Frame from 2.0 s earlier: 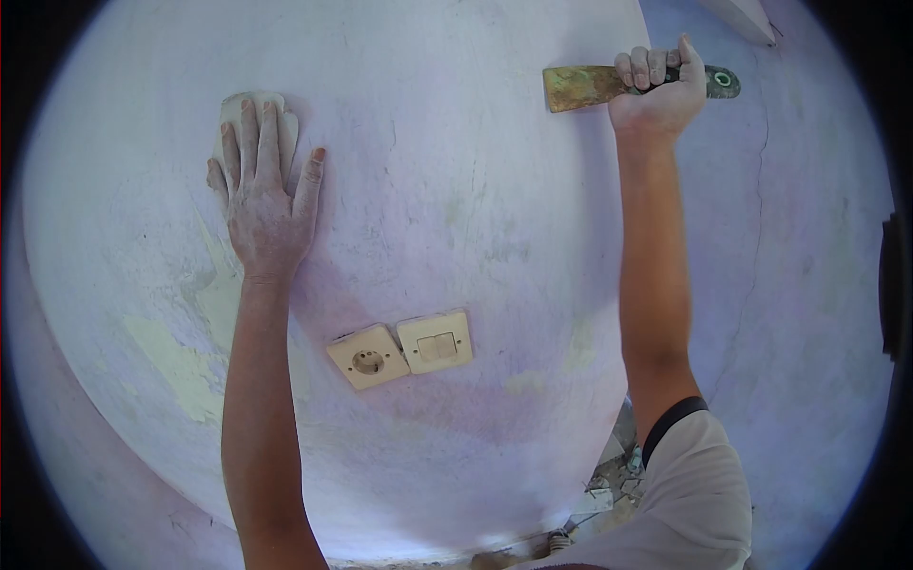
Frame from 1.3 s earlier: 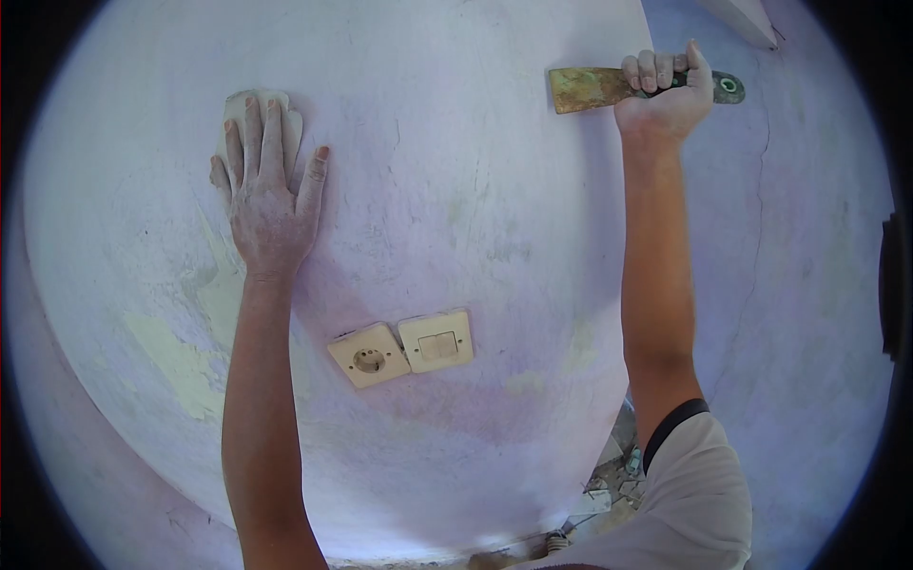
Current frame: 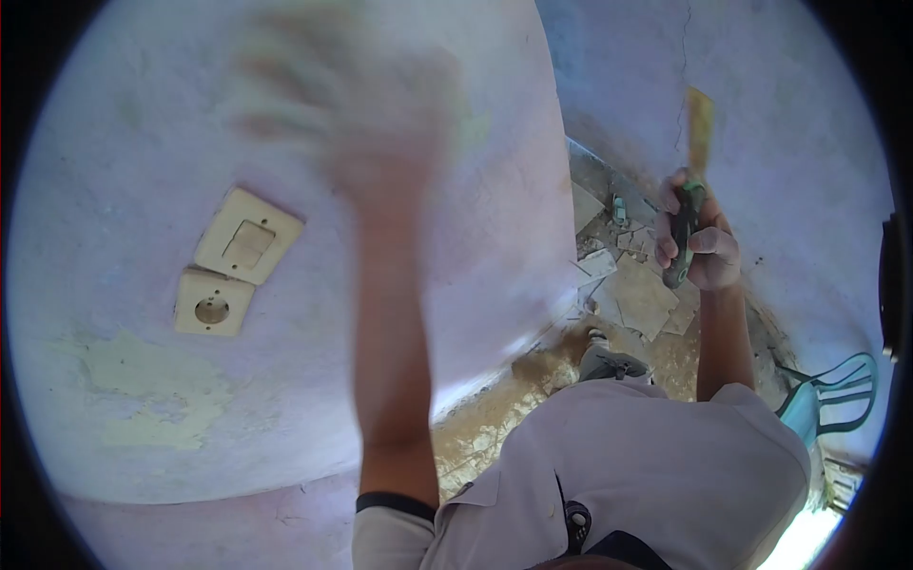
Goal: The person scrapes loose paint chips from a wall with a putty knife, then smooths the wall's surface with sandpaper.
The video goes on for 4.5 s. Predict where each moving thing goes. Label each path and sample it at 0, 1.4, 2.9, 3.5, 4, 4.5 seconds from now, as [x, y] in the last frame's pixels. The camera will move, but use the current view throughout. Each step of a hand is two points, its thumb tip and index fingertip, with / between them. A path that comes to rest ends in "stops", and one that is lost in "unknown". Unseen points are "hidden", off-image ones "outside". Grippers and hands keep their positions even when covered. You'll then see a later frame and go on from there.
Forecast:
putty knife with green-black handle: [693, 185] [579, 252] [573, 228] [578, 244] [587, 254] [585, 241]
folded sheet of sandpaper: [314, 71] [360, 318] stops
left hand: [398, 78]/[322, 34] [393, 297]/[337, 327] stops
right hand: [699, 227]/[674, 186] [569, 250]/[570, 261] [564, 230]/[570, 246] [568, 244]/[575, 260] [573, 246]/[582, 264] [573, 234]/[580, 254]

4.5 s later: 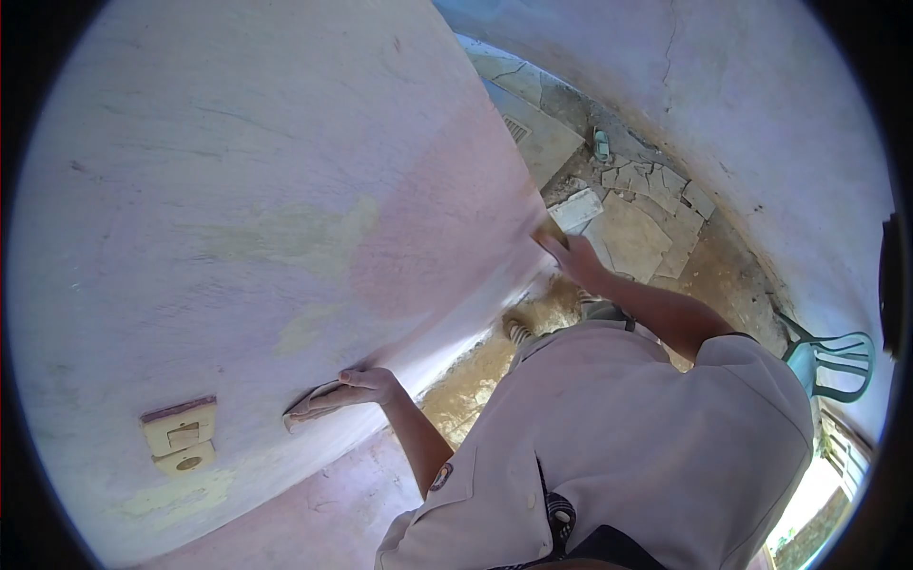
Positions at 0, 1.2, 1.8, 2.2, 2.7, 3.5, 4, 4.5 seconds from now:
putty knife with green-black handle: [558, 239] [561, 253] [542, 222] [549, 225] [558, 222] [560, 220] [565, 232] [568, 246]
right hand: [541, 234]/[552, 253] [545, 254]/[554, 264] [528, 233]/[539, 241] [536, 233]/[544, 242] [543, 232]/[551, 238] [544, 228]/[553, 239] [549, 241]/[563, 254] [548, 245]/[563, 261]

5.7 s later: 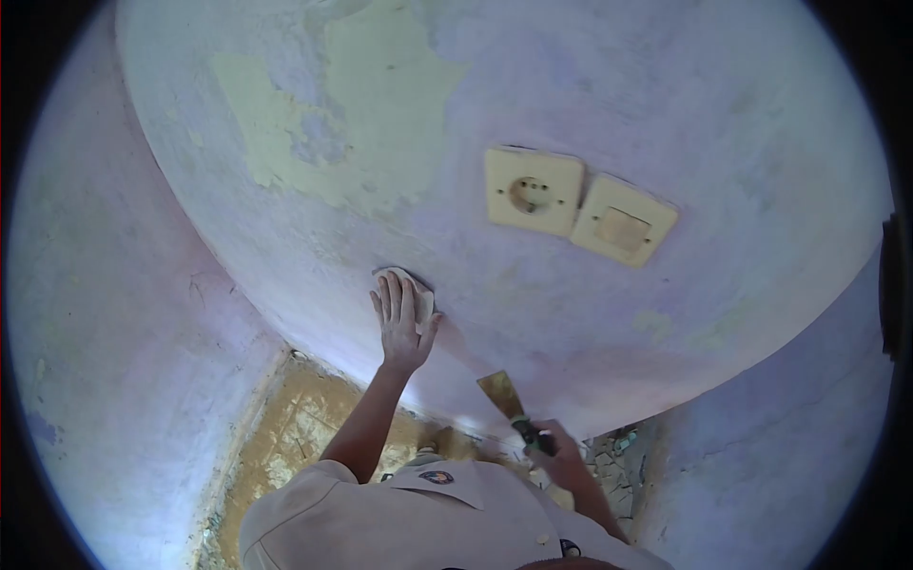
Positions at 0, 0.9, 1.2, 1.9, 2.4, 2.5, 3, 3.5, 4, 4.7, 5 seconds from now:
putty knife with green-black handle: [518, 416] [457, 306] [474, 283] [496, 262] [516, 262] [499, 245] [520, 253] [494, 220] [514, 253] [485, 224] [487, 227]
folded sheet of sandpaper: [407, 292] [342, 249] stops
left hand: [439, 316]/[402, 280] [379, 269]/[336, 236] stops
right hand: [527, 455]/[534, 428] [474, 408]/[502, 362] [464, 430]/[488, 368] [525, 380]/[518, 340] [580, 350]/[552, 334] [546, 298]/[535, 302] [586, 313]/[571, 317] [551, 260]/[544, 285] [579, 304]/[563, 310] [539, 255]/[533, 277] [535, 273]/[530, 287]

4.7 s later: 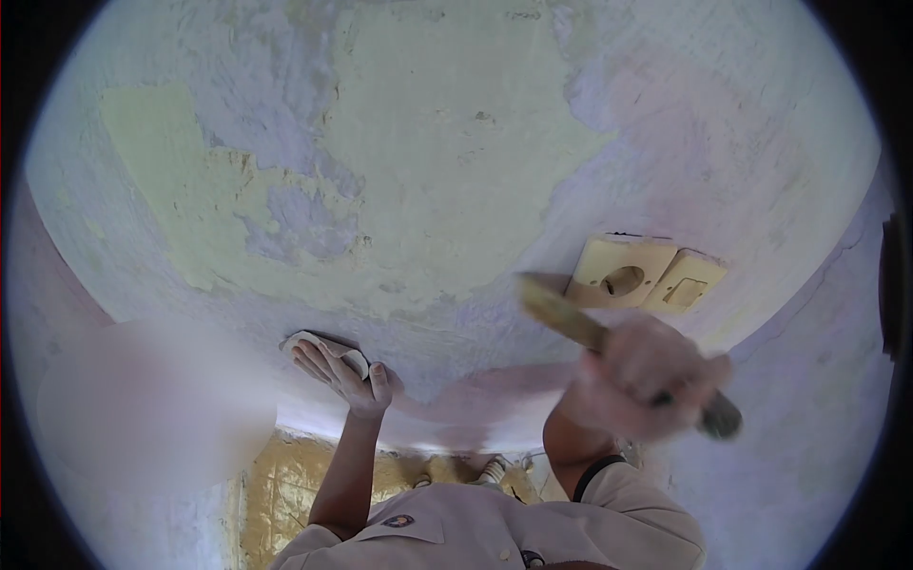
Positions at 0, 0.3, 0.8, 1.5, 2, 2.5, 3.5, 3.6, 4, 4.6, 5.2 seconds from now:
putty knife with green-black handle: [608, 345] [610, 348] [645, 369] [619, 328] [651, 369] [652, 355] [596, 454] [601, 447] [607, 451] [624, 452] [538, 415]
folded sheet of sandpaper: [327, 355] [327, 355] [327, 356] [328, 357] [329, 358] [330, 358] [521, 143] [485, 221] [435, 320] [398, 361] [276, 331]
right hand: [711, 391]/[682, 398] [717, 413]/[682, 408] [741, 409]/[702, 410] [741, 398]/[697, 400] [750, 435]/[710, 424] [745, 427]/[720, 401] [607, 437]/[604, 448] [617, 431]/[613, 439] [597, 453]/[597, 439] [646, 479]/[639, 440] [531, 417]/[526, 389]

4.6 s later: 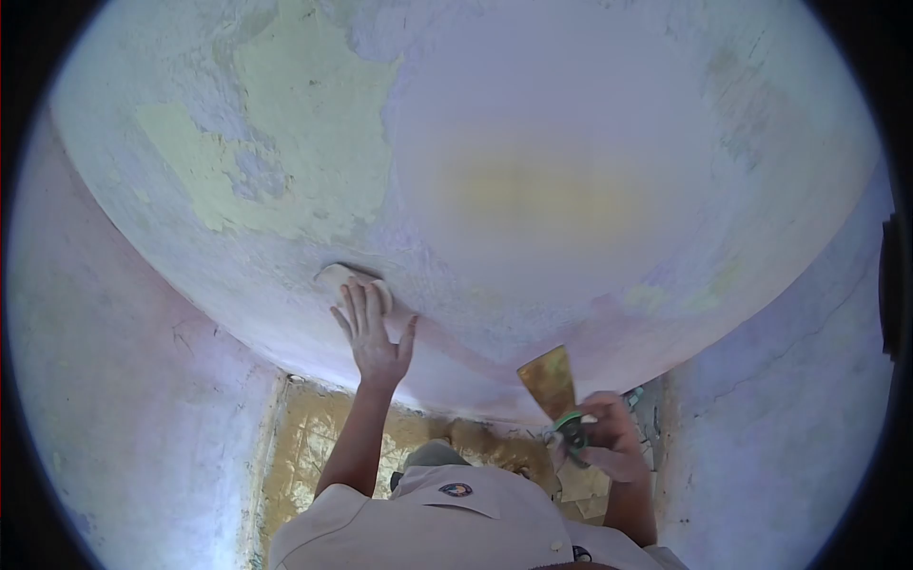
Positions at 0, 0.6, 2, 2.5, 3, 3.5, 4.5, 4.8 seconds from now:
putty knife with green-black handle: [564, 413] [430, 334] [394, 290] [380, 266] [389, 307] [393, 259] [429, 383] [467, 410]
folded sheet of sandpaper: [355, 288] [269, 262] [271, 263] [272, 262] [273, 262] [273, 263] [269, 263] [277, 267]
left hand: [411, 315]/[365, 282] [315, 281]/[274, 255] [313, 289]/[281, 257] [316, 289]/[284, 258] [316, 290]/[283, 257] [316, 290]/[282, 259] [315, 283]/[275, 255] [313, 280]/[273, 257]
right hand: [584, 452]/[586, 404] [418, 333]/[429, 310] [397, 260]/[393, 284] [384, 242]/[383, 258] [400, 266]/[396, 289] [397, 228]/[394, 251] [443, 359]/[431, 367] [463, 412]/[454, 411]

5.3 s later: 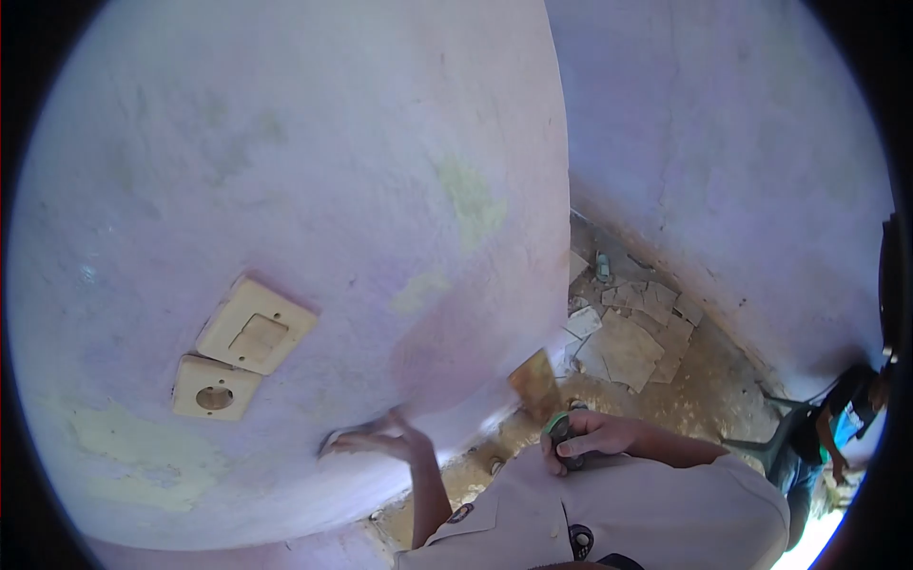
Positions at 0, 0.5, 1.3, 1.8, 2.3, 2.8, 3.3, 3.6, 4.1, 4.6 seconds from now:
putty knife with green-black handle: [552, 413] [589, 357] [682, 251] [703, 26] hidden hidden [591, 307] [662, 331] [654, 332] [606, 336]
folded sheet of sandpaper: [349, 437] [364, 209] [359, 431] [299, 441] [305, 437] [308, 432] [406, 374] [339, 212] [470, 233] [358, 358]
left hand: [389, 410]/[339, 435] [439, 256]/[390, 194] [412, 407]/[362, 416] [355, 404]/[299, 425] [352, 399]/[303, 421] [354, 396]/[306, 421] [477, 354]/[413, 360] [464, 237]/[380, 188] [537, 271]/[494, 217] [438, 352]/[372, 342]
right hand: [559, 450]/[546, 454] [607, 396]/[580, 375] [676, 257]/[672, 215] unknown

